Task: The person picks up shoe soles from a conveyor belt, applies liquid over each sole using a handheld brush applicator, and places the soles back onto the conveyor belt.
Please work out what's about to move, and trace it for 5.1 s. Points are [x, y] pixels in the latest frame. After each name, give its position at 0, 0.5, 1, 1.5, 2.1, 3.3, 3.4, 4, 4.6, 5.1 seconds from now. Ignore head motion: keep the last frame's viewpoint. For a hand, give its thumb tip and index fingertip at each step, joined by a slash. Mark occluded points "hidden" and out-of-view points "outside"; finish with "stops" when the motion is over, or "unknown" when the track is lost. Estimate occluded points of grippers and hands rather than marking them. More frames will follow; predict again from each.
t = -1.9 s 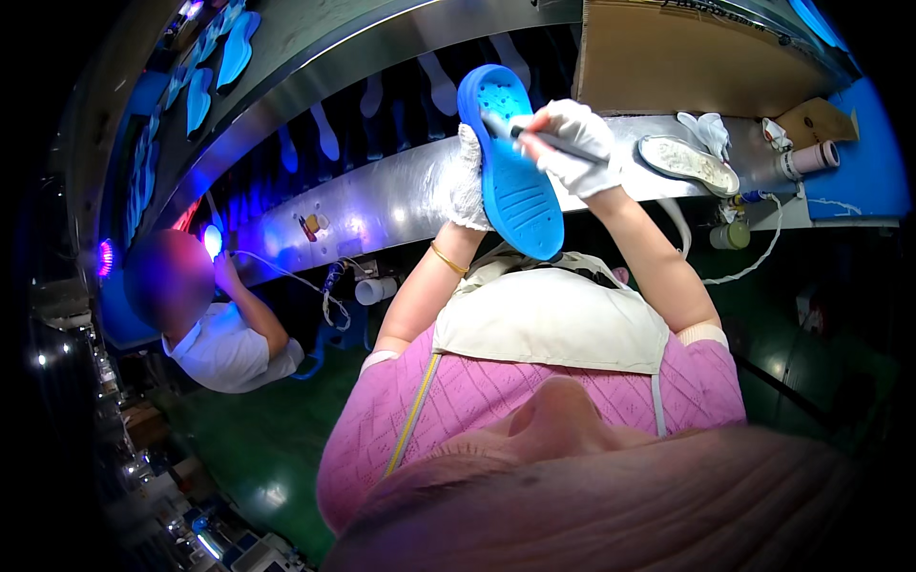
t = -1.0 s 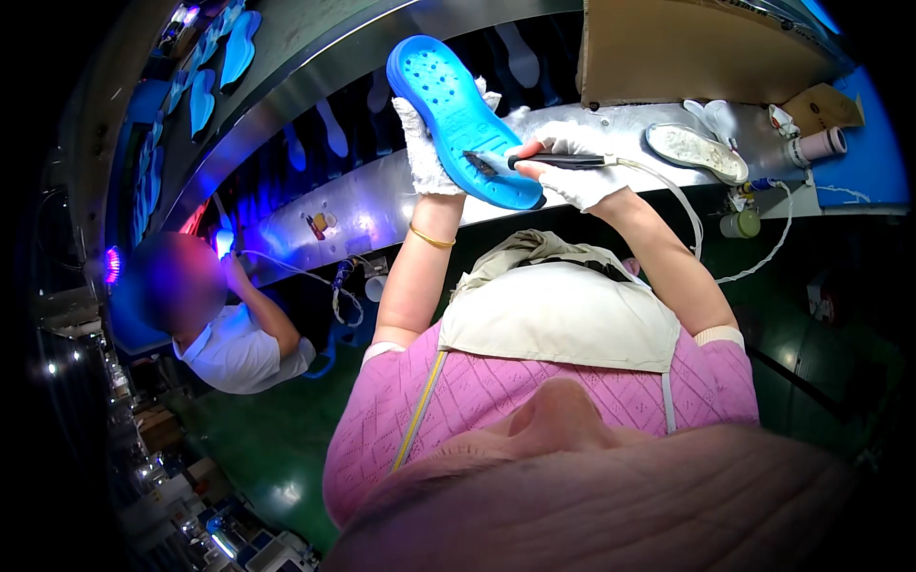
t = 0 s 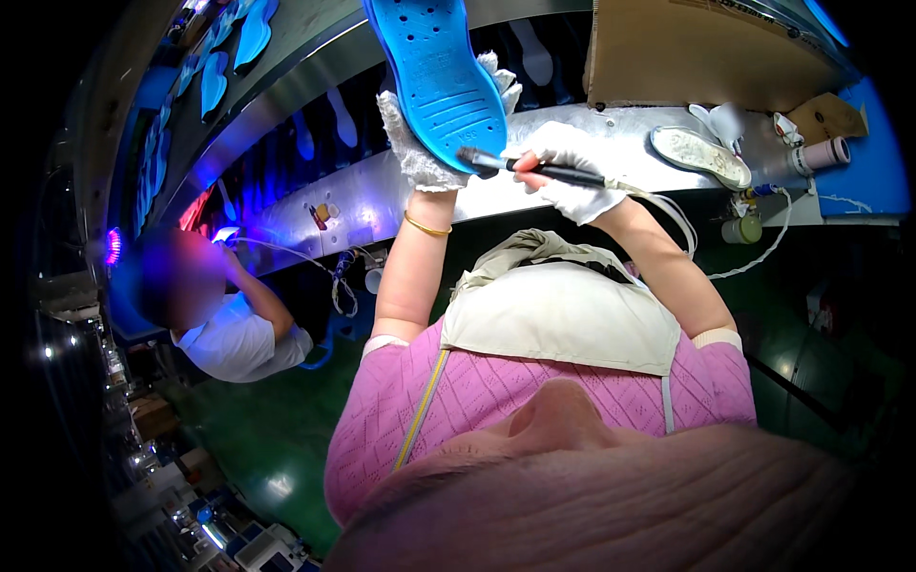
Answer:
black-handled brush applicator with hose: [538, 169] [531, 166] [558, 136] [641, 71] [563, 144] [550, 104] [546, 107] [575, 127] [538, 145] [514, 186]
blue shoe sole: [437, 64] [500, 75] [541, 96] [541, 104] [494, 81] outside stops
blue shoe sole: [256, 30] [256, 30] [256, 30] [256, 30] [256, 30] [256, 30] [252, 37] [467, 185] [501, 178] [459, 185]
left hand: [368, 103]/[449, 48] [434, 58]/[501, 68] [507, 64]/[531, 83] [494, 68]/[559, 93] [444, 88]/[498, 83] [269, 64]/[261, 60] [266, 69]/[255, 64] [383, 118]/[467, 98] [419, 131]/[499, 104] [386, 128]/[470, 105]
right hand: [523, 181]/[526, 171] [521, 179]/[520, 170] [542, 162]/[544, 149] [616, 73]/[619, 68] [558, 160]/[556, 158] [530, 114]/[533, 99] [528, 119]/[532, 99] [555, 130]/[566, 119] [513, 155]/[523, 134] [499, 198]/[505, 183]

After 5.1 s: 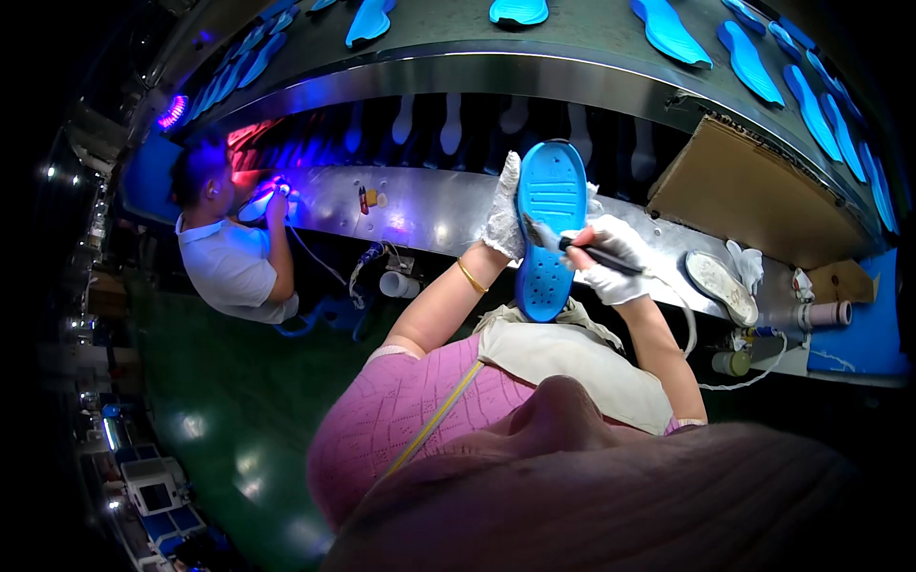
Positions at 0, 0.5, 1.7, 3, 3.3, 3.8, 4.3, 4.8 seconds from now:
black-handled brush applicator with hose: [587, 250] [605, 256] [615, 241] [635, 223] [662, 226] [664, 215] [629, 245] [624, 247]
blue shoe sole: [550, 229] [575, 233] [548, 137] [593, 181] [588, 139] [601, 222] [595, 206] [586, 191]
left hand: [506, 153]/[575, 169] [545, 205]/[576, 209] [473, 149]/[585, 128] [603, 146]/[606, 164] [554, 119]/[594, 128] [571, 177]/[609, 187] [548, 152]/[606, 169] [536, 138]/[598, 154]
right hand: [570, 255]/[581, 245] [593, 258]/[599, 256] [611, 240]/[616, 235] [616, 233]/[621, 231] [642, 235]/[652, 231] [645, 207]/[654, 202] [609, 242]/[618, 234] [608, 244]/[612, 246]

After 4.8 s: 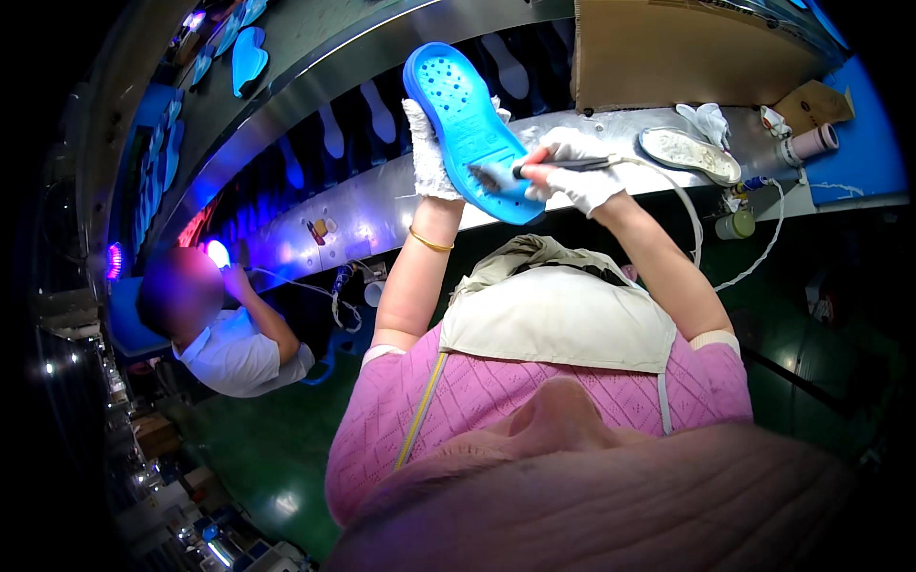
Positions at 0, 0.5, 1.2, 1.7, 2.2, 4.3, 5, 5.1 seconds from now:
black-handled brush applicator with hose: [544, 167] [534, 176] [546, 153] [528, 164] [545, 152] [576, 103] [558, 119] [565, 123]
blue shoe sole: [469, 134] [459, 99] [454, 81] [492, 80] [533, 114] [323, 2] stops
blue shoe sole: [249, 60] [249, 60] [249, 60] [249, 60] [249, 60] [249, 60] [257, 162] [356, 183]
left hand: [402, 109]/[476, 87] [402, 126]/[477, 83] [393, 102]/[470, 66] [430, 77]/[485, 77] [501, 80]/[523, 103] [349, 34]/[358, 22] [146, 200]/[180, 177] [248, 120]/[287, 157]
right hand: [525, 173]/[530, 172] [518, 183]/[521, 177] [527, 168]/[528, 158] [522, 179]/[524, 165] [538, 174]/[538, 162] [564, 111]/[572, 101] [540, 129]/[546, 115] [548, 131]/[555, 119]

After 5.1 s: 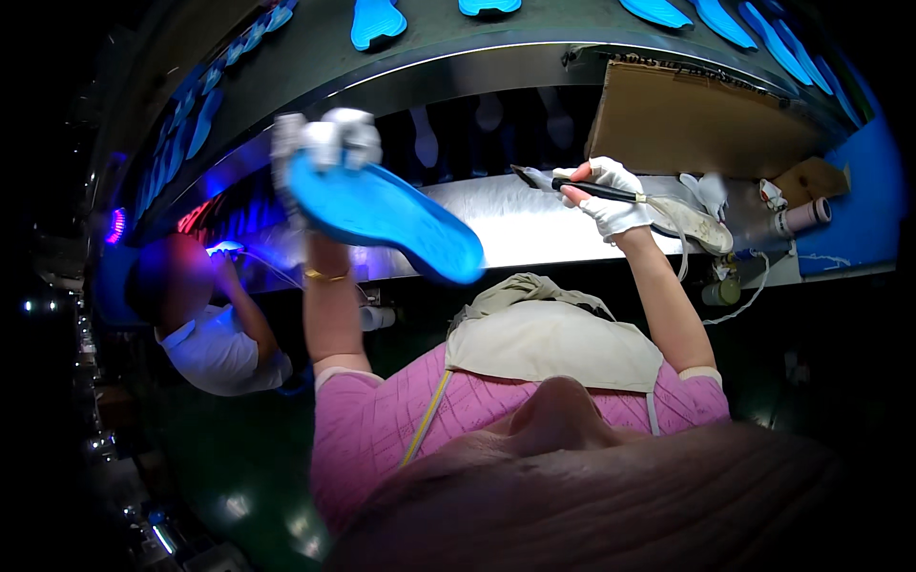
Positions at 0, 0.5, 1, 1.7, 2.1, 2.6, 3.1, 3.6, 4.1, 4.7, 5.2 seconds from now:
black-handled brush applicator with hose: [581, 186] [584, 174] [545, 220] [557, 233] [545, 247] [557, 238] [557, 218] [578, 217] [591, 203] [573, 219] [563, 242]
blue shoe sole: [384, 214] [524, 220] [511, 219] [486, 188] [447, 161] [513, 164] [522, 175] [514, 174] [512, 192] [528, 196] [509, 182]
left hand: [287, 128]/[320, 175] [457, 157]/[520, 148] [448, 157]/[520, 152] [427, 186]/[510, 170] [383, 188]/[486, 126] [444, 176]/[520, 141] [535, 140]/[532, 150] [521, 136]/[528, 151] [482, 166]/[525, 163] [478, 158]/[542, 156] [457, 148]/[526, 140]
right hand: [564, 192]/[572, 181] [563, 173]/[573, 162] [528, 226]/[531, 212] [538, 238]/[541, 231] [530, 254]/[535, 250] [543, 258]/[543, 248] [546, 235]/[546, 228] [565, 233]/[567, 226] [574, 201]/[583, 191] [550, 217]/[557, 205] [545, 252]/[546, 239]

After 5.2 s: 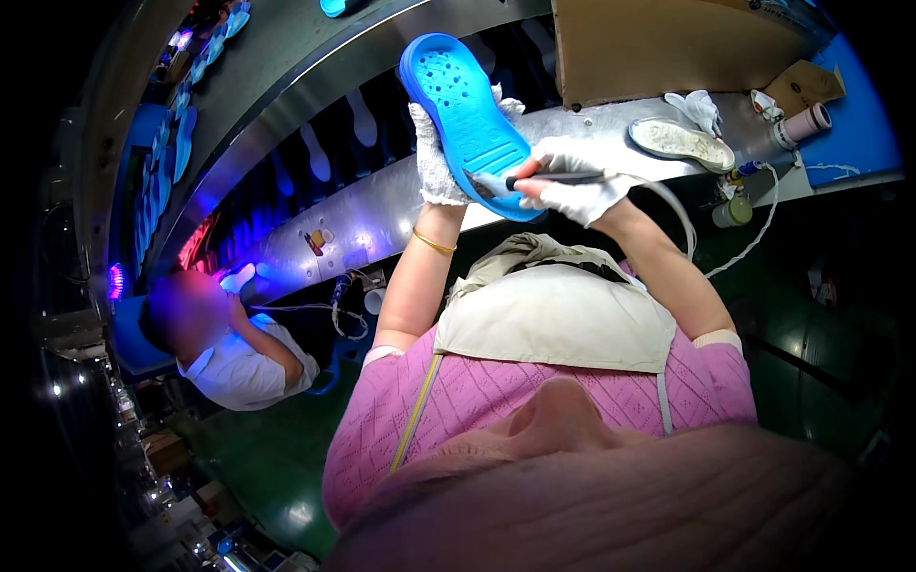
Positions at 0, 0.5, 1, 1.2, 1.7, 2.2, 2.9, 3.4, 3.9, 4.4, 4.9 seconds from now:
black-handled brush applicator with hose: [538, 179] [564, 139] [527, 183] [537, 154] [524, 160] [538, 144] [572, 96] [554, 106] [528, 60] [516, 86] [515, 101]
blue shoe sole: [469, 129] [477, 108] [449, 87] [449, 87] [482, 85] [513, 98] [523, 108] [484, 110] [434, 91] [307, 18] [307, 18]
left hand: [408, 108]/[480, 84] [404, 131]/[489, 91] [387, 119]/[464, 71] [386, 114]/[460, 67] [414, 81]/[487, 72] [458, 70]/[487, 81] [475, 81]/[531, 94] [423, 106]/[477, 102] [363, 103]/[423, 80] [272, 43]/[332, 24] [196, 156]/[189, 154]
right hand: [521, 192]/[519, 179] [549, 141]/[547, 137] [510, 192]/[507, 182] [522, 162]/[522, 158] [513, 176]/[515, 161] [529, 168]/[523, 152] [556, 102]/[557, 94] [539, 123]/[540, 107] [513, 79]/[514, 69] [509, 96]/[511, 84] [497, 112]/[502, 101]

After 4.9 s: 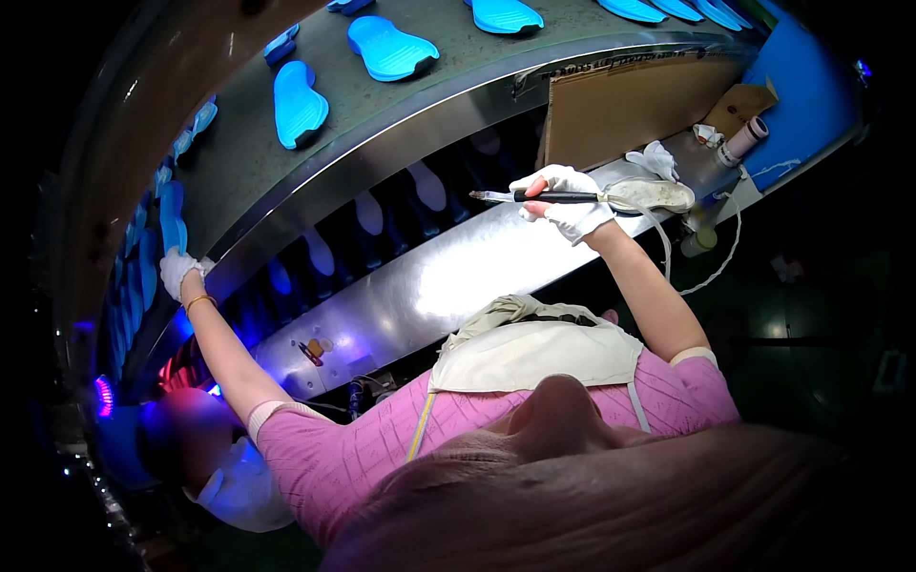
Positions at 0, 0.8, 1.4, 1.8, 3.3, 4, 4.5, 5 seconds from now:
black-handled brush applicator with hose: [541, 196] [568, 196] [545, 202] [552, 240] [549, 264] [550, 255] [585, 206] [584, 194]
blue shoe sole: [173, 219] [472, 307] [537, 250] [517, 260] [483, 212] [505, 216] [457, 191] [539, 241]
left hand: [184, 251]/[175, 248] [325, 237]/[380, 241] [453, 221]/[497, 192] [434, 224]/[491, 197] [419, 267]/[497, 180] [494, 174]/[492, 183] [386, 190]/[450, 162] [484, 221]/[522, 201]
right hand: [525, 207]/[530, 197] [556, 205]/[559, 195] [530, 212]/[535, 198] [537, 257]/[540, 243] [546, 282]/[544, 271] [549, 265]/[549, 261] [577, 216]/[577, 203] [568, 201]/[573, 190]

